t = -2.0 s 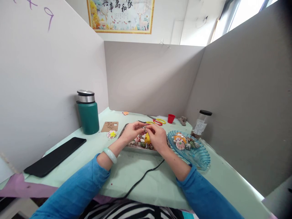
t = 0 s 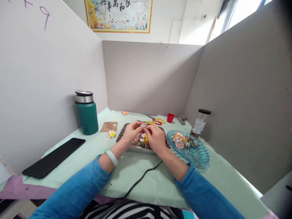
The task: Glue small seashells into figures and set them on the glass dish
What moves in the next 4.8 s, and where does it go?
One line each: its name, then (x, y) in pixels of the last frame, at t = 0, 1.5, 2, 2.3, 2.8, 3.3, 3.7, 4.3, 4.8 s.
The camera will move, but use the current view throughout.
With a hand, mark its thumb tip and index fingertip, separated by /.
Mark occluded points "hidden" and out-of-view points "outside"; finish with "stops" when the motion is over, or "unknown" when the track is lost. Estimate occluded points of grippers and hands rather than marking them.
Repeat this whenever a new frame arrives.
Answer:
right hand: (146, 129)/(146, 131) (149, 126)/(147, 126) (148, 127)/(147, 129) (149, 127)/(148, 129) (148, 125)/(148, 128) (149, 125)/(148, 125) (148, 127)/(148, 125) (148, 126)/(148, 125) (153, 142)/(152, 137)

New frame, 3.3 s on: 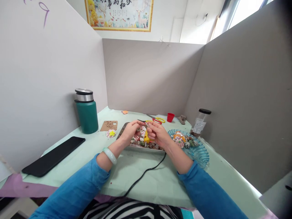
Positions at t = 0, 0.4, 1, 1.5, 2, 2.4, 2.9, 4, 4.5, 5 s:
yellow hot glue gun: (146, 137) (146, 137) (146, 137) (148, 136) (157, 121) (158, 121) (158, 122) (153, 126) stops
small seashell piece: (146, 125) (146, 126) (147, 128) (140, 126) (138, 124) (139, 122) (147, 127) (139, 120) stops
left hand: (140, 127)/(144, 126) (146, 126)/(146, 125) (147, 129)/(146, 129) (141, 128)/(139, 127) (140, 125)/(137, 124) (140, 123)/(138, 123) (147, 129)/(146, 128) (139, 121)/(138, 121) stops
right hand: (149, 124)/(148, 125) (148, 126)/(148, 124) (148, 126)/(148, 124) (153, 141)/(152, 136) (157, 124)/(157, 127) unknown

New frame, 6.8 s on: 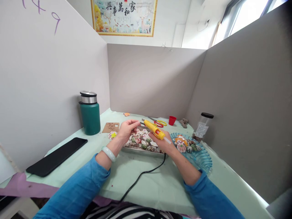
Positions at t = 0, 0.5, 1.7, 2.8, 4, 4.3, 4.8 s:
yellow hot glue gun: (154, 130) (152, 131) (150, 135) stops

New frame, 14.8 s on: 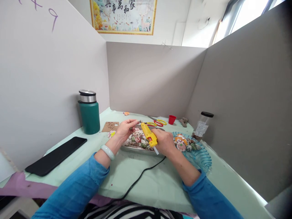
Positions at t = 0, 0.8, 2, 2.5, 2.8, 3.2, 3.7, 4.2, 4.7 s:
yellow hot glue gun: (149, 134) (152, 133) (148, 142) stops
small seashell piece: (139, 122) (138, 121) (148, 128) (144, 129) (146, 128) (146, 127) (148, 128) stops
left hand: (139, 122)/(138, 122) (138, 121)/(136, 121) (147, 129)/(147, 130) (145, 130)/(145, 125) (146, 128)/(146, 127) (144, 126)/(146, 124) (147, 128)/(148, 126) (148, 130)/(148, 128) (149, 132)/(148, 129)
right hand: (150, 137)/(152, 136) (156, 138)/(155, 133) (150, 130)/(150, 130) (155, 127)/(157, 128) (154, 128)/(156, 129) (152, 130)/(154, 131) (151, 132)/(152, 134) (150, 133)/(151, 135) (151, 134)/(151, 136)

